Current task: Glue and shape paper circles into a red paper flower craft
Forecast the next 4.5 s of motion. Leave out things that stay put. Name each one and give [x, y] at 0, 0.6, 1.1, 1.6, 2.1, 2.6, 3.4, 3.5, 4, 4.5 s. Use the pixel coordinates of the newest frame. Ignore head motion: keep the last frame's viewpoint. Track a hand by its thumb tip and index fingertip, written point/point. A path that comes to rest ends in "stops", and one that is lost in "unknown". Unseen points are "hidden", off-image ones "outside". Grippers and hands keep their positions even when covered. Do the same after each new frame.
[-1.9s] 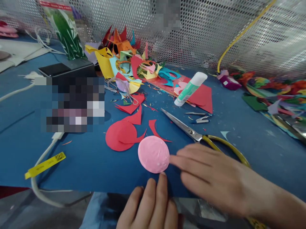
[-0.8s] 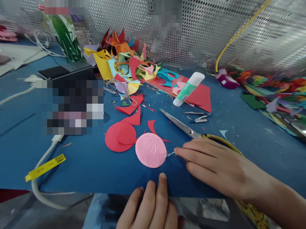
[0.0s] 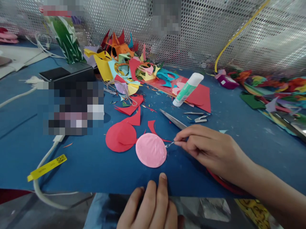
thin metal glue applicator: [173, 142] [172, 150] [165, 143] [165, 144] [168, 150] [158, 144] [159, 152] [159, 153] [159, 159] [159, 164]
left hand: [179, 205]/[166, 199] [180, 205]/[167, 198] [182, 204]/[168, 198] [179, 204]/[167, 200] [181, 207]/[168, 199] [131, 183]/[138, 171] [140, 177]/[141, 163] stops
right hand: [185, 143]/[194, 157] [188, 149]/[189, 164] [176, 140]/[189, 151] [179, 143]/[180, 156] [188, 164]/[180, 167] [175, 149]/[162, 151] [171, 147]/[161, 150] [170, 152]/[162, 155] [178, 168]/[170, 172] [179, 167]/[170, 171]

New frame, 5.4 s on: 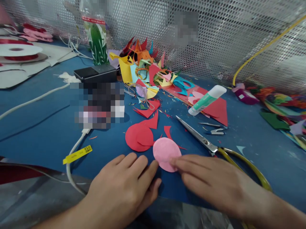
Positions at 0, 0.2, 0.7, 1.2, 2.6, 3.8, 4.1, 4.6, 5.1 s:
red paper circle: [139, 138] [139, 138] [139, 138] [142, 138] [130, 152] [139, 178] stops
thin metal glue applicator: hidden hidden [173, 158] [178, 141] [136, 150] [149, 198] [150, 198] [152, 199] [146, 200]
left hand: [157, 176]/[158, 163] [158, 177]/[158, 164] [152, 179]/[156, 169] [136, 141]/[139, 139] [128, 189]/[133, 165] [128, 192]/[133, 192] [134, 192]/[136, 189] [137, 194]/[129, 195] [139, 195]/[129, 195]
right hand: [194, 165]/[183, 170] [190, 159]/[175, 161] [197, 165]/[184, 171] [184, 141]/[199, 144] [151, 165]/[138, 162] [154, 218]/[158, 228] [153, 216]/[153, 220] [154, 208]/[151, 203] [149, 201]/[168, 227]

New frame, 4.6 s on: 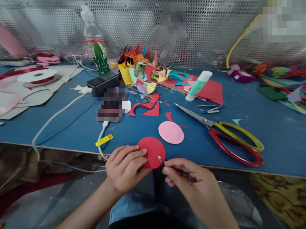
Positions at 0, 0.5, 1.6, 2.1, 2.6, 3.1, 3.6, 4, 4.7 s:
thin metal glue applicator: [163, 163] [159, 164] [153, 150] [155, 152] [154, 152] [159, 149] [161, 148] [163, 148] [158, 147]
left hand: [152, 162]/[145, 162] [153, 163]/[146, 163] [146, 163]/[146, 160] [146, 163]/[146, 160] [143, 165]/[147, 162] [146, 163]/[148, 159] stops
right hand: [166, 167]/[163, 167] [161, 162]/[178, 179] [171, 170]/[155, 159] [162, 189]/[143, 179] [179, 168]/[162, 168] [174, 165]/[160, 160] [188, 153]/[177, 153] [180, 149]/[169, 149] [173, 152]/[163, 149]

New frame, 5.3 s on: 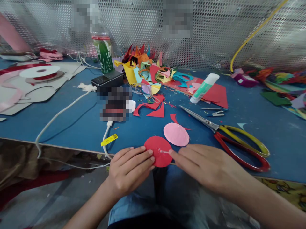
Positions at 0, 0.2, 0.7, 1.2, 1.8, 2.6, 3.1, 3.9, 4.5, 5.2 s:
thin metal glue applicator: [166, 152] [165, 153] [162, 155] [163, 160] [189, 135] [195, 138] [192, 148] [196, 134] [195, 140] [196, 138]
right hand: [183, 156]/[173, 156] [184, 154]/[175, 158] [182, 154]/[174, 162] [182, 159]/[177, 167] [192, 136]/[188, 136] [197, 142]/[195, 143] [193, 147]/[191, 149] [195, 140]/[193, 141] [189, 140]/[188, 142] [191, 139]/[192, 142]

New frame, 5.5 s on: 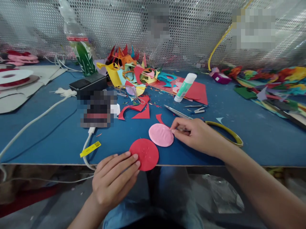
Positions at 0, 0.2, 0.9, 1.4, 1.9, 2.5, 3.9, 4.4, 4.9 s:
thin metal glue applicator: [178, 130] [178, 126] [176, 127] [149, 151] [152, 159] [146, 171] [163, 171] [152, 154] [153, 155]
left hand: [134, 167]/[140, 165] [135, 167]/[140, 165] [135, 168]/[140, 165] [136, 170]/[140, 166] [137, 169]/[140, 166] [140, 167]/[140, 166] [143, 165]/[139, 168] [147, 166]/[140, 168] [147, 166]/[140, 167]
right hand: [175, 131]/[176, 134] [174, 129]/[175, 131] [172, 130]/[172, 132] [161, 153]/[154, 153] [173, 170]/[159, 168] [151, 174]/[153, 189] [170, 176]/[163, 172] [172, 177]/[156, 157] [161, 185]/[154, 166]

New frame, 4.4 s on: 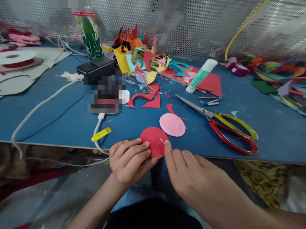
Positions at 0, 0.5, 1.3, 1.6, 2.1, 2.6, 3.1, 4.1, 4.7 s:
red paper circle: [154, 142] [155, 142] [154, 142] [154, 142] [154, 142] [153, 141] [161, 134] [176, 121] [174, 122]
thin metal glue applicator: [163, 142] [163, 143] [163, 143] [165, 144] [166, 139] [171, 136] [188, 93] hidden hidden
left hand: [157, 153]/[150, 154] [157, 153]/[150, 153] [157, 154]/[150, 153] [156, 153]/[150, 154] [153, 152]/[149, 153] [148, 153]/[149, 153] [144, 137]/[148, 135] [171, 115]/[167, 113] [169, 117]/[165, 117]
right hand: [185, 164]/[166, 145] [173, 171]/[163, 153] [180, 173]/[163, 152] [191, 152]/[173, 151] [170, 138]/[167, 142] [178, 138]/[172, 140] [192, 94]/[184, 96] [185, 115]/[178, 110] [183, 118]/[176, 113]

